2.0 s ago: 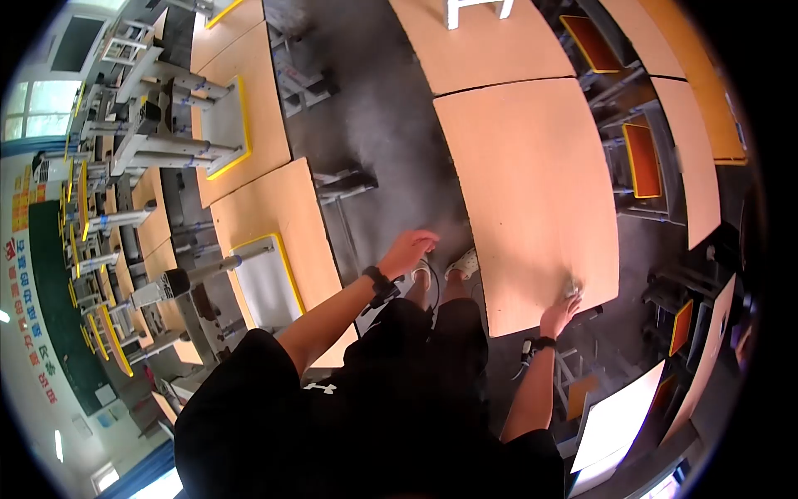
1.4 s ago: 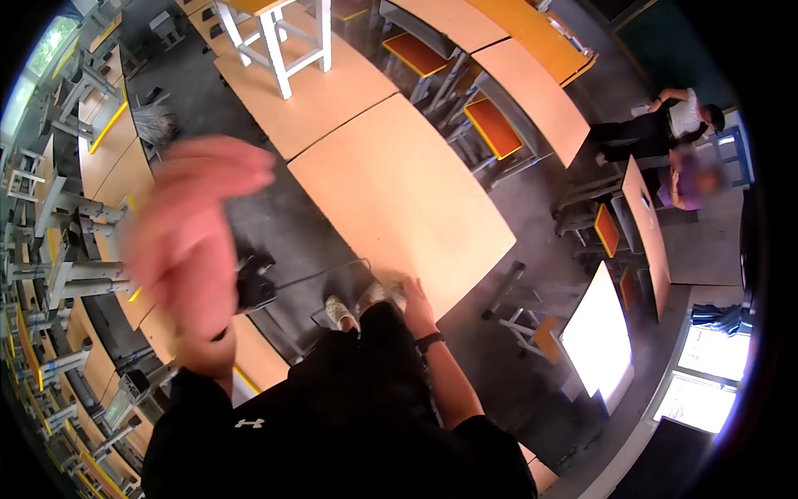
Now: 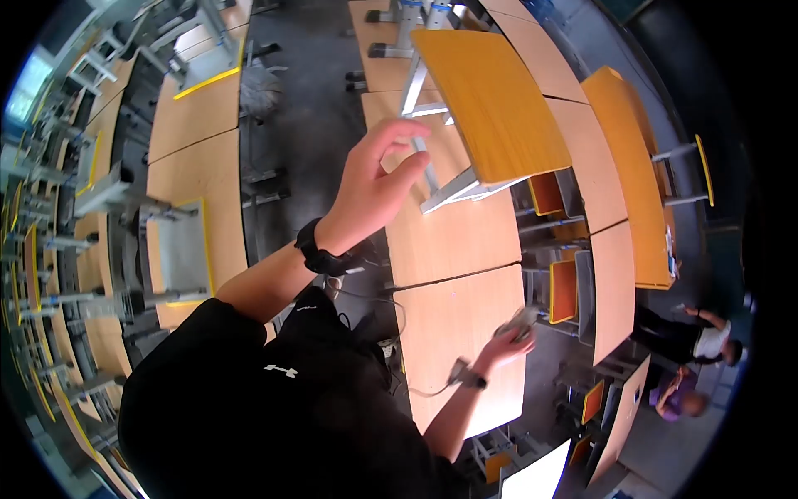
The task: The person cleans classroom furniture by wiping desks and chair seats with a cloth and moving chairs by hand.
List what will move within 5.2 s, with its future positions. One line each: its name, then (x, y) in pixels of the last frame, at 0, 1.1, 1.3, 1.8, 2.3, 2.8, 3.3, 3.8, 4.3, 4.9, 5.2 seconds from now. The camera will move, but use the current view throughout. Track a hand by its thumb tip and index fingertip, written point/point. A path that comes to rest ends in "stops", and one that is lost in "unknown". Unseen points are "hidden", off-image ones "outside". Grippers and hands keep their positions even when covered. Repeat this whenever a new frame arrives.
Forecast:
crumpled grey cloth: (517, 324) (461, 46) (438, 69) (540, 98) (429, 49) (478, 167) (455, 242) (459, 237) stops
yellow wooden stool with white legs: (486, 110) (479, 120) (485, 117) (479, 110) (345, 93) (317, 114) (311, 156) (309, 195) (312, 203) (351, 209) (355, 212)
left hand: (424, 154)/(425, 128) (464, 109)/(468, 98) (464, 109)/(466, 97) (464, 95)/(469, 94) (274, 68)/(302, 67) (259, 105)/(281, 102) (266, 160)/(281, 159) (275, 206)/(282, 203) (289, 215)/(291, 210) (339, 214)/(342, 208) (357, 220)/(364, 216)
right hand: (516, 325)/(528, 324) (471, 60)/(472, 41) (460, 78)/(449, 59) (539, 92)/(536, 109) (438, 51)/(449, 71) (480, 158)/(482, 165) (446, 255)/(470, 249) (445, 244)/(475, 240) stops

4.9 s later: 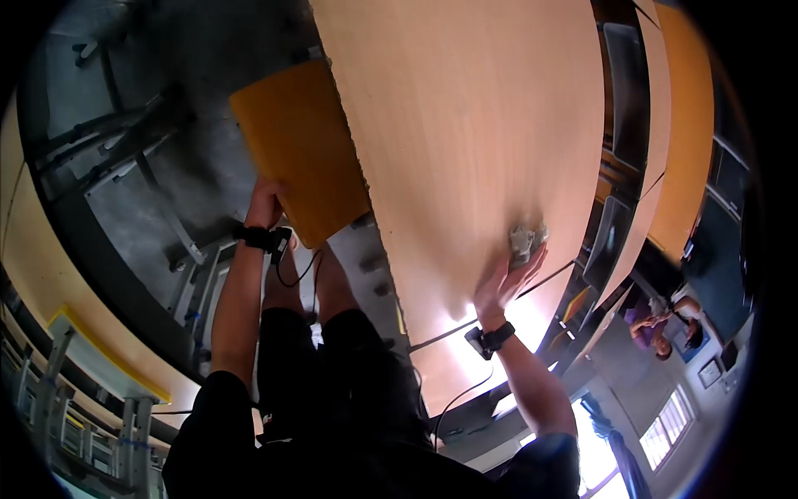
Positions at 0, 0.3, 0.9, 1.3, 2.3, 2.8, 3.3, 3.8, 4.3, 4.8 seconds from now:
crumpled grey cloth: (526, 241) (525, 243) (526, 238) (522, 237) (540, 180) outside (501, 98) (505, 284) (398, 310) (404, 282)
yellow wooden stool with white legs: (303, 150) (311, 141) (312, 148) (298, 172) stops
left hand: (283, 181)/(286, 156) (317, 165)/(327, 149) (304, 158)/(307, 148) (256, 324)/(253, 288) unknown
right hand: (502, 256)/(545, 245) (501, 259)/(543, 245) (503, 253)/(545, 242) (506, 250)/(547, 238) (517, 189)/(543, 180) outside (482, 138)/(500, 99) (484, 308)/(510, 286) (396, 336)/(406, 307) (402, 299)/(412, 272)

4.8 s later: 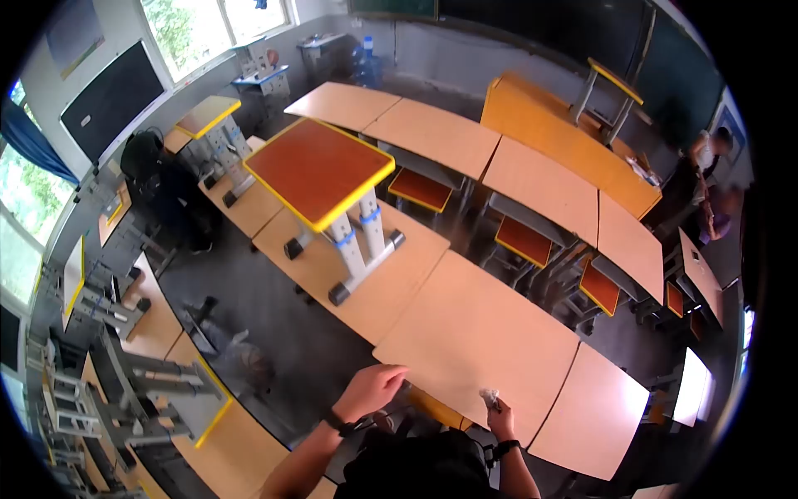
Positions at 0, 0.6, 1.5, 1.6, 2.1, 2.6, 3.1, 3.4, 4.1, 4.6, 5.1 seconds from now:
crumpled grey cloth: (490, 399) (382, 195) (295, 176) (269, 161) (341, 161) (333, 153) (315, 161) (311, 159) (279, 208) (287, 203) (206, 252)
red stool with yellow rim and grey legs: (319, 172) (319, 172) (319, 172) (319, 172) (319, 172) (319, 172) (319, 172) (319, 172) (319, 172) (314, 170) (247, 213)
left hand: (402, 376)/(407, 371) (315, 330)/(324, 327) (283, 207)/(291, 199) (284, 209)/(293, 201) (286, 222)/(298, 214) (274, 192)/(284, 187) (178, 72)/(185, 57) (177, 81)/(185, 66) (172, 87)/(179, 75) (270, 69)/(282, 68) (264, 159)/(285, 165)
right hand: (492, 404)/(491, 395) (390, 226)/(389, 195) (285, 191)/(299, 172) (261, 176)/(277, 159) (332, 175)/(352, 154) (332, 165)/(345, 143) (312, 173)/(328, 149) (308, 172)/(324, 150) (272, 209)/(288, 210) (294, 182)/(303, 184) (217, 232)/(232, 242)

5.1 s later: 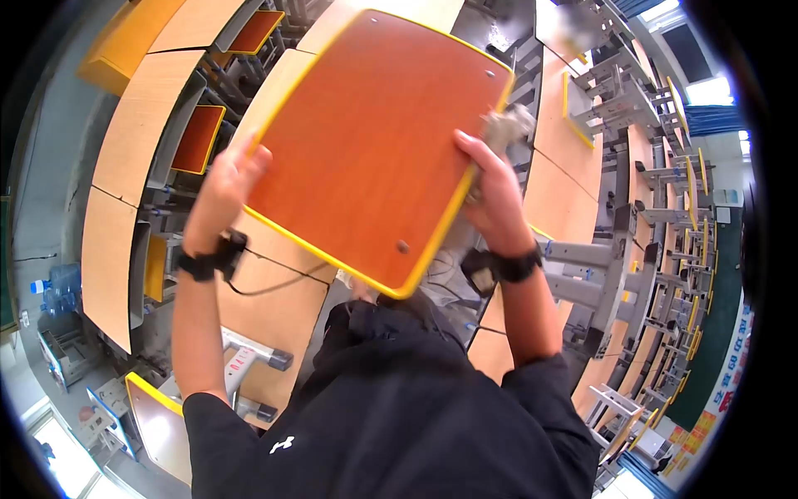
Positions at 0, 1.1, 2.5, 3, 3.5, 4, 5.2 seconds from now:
crumpled grey cloth: (504, 130) (486, 165) (431, 119) (295, 257) (310, 91) (225, 143) (400, 86)
red stool with yellow rim and grey legs: (378, 150) (438, 169) (378, 197) stops
left hand: (260, 149)/(260, 129) (349, 225)/(325, 201) (345, 233)/(322, 207) (275, 266)/(254, 262) (278, 260)/(246, 264) stops
right hand: (463, 135)/(451, 127) (469, 169)/(463, 166) (409, 122)/(416, 112) (306, 255)/(290, 233) (308, 105)/(316, 83) (235, 148)/(225, 130) (389, 97)/(398, 80)

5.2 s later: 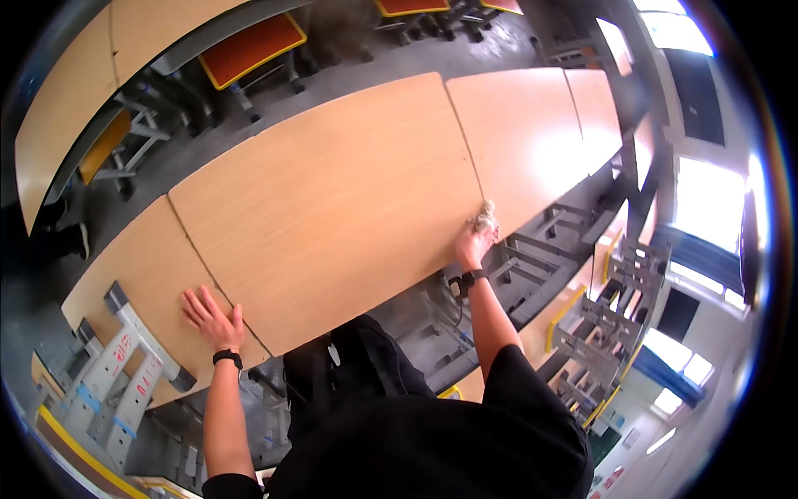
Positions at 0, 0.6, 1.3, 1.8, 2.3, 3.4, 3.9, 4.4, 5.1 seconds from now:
crumpled grey cloth: (484, 218) (216, 264) (344, 287) (373, 352) outside (75, 474) (75, 462) outside outside
left hand: (239, 303)/(202, 286) (233, 304)/(202, 287) (228, 309)/(203, 292) (228, 426)/(223, 415) (151, 472)/(147, 468) (112, 444)/(101, 426) (103, 466)/(86, 446) unknown
right hand: (466, 218)/(487, 209) (238, 265)/(217, 238) (355, 301)/(361, 280) (367, 356)/(361, 349) unknown

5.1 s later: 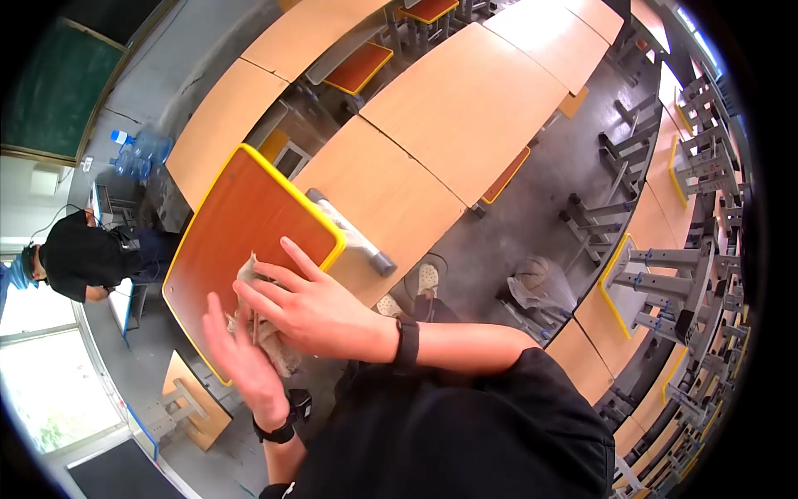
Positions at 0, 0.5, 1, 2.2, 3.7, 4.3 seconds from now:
crumpled grey cloth: (264, 318) (313, 201) (273, 259) (428, 474) (431, 268) (418, 263)
red stool with yellow rim and red writing on legs: (247, 249) (247, 249) (242, 263) (365, 338) (403, 257) (396, 254)
left hand: (267, 395)/(207, 309) (187, 359)/(167, 340) (181, 338)/(158, 312) (247, 398)/(266, 374) (372, 299)/(359, 266) (369, 299)/(356, 265)
right hand: (284, 321)/(248, 289) (355, 216)/(317, 171) (304, 280)/(289, 250) (376, 473)/(389, 444) (415, 273)/(419, 267) (409, 266)/(412, 260)

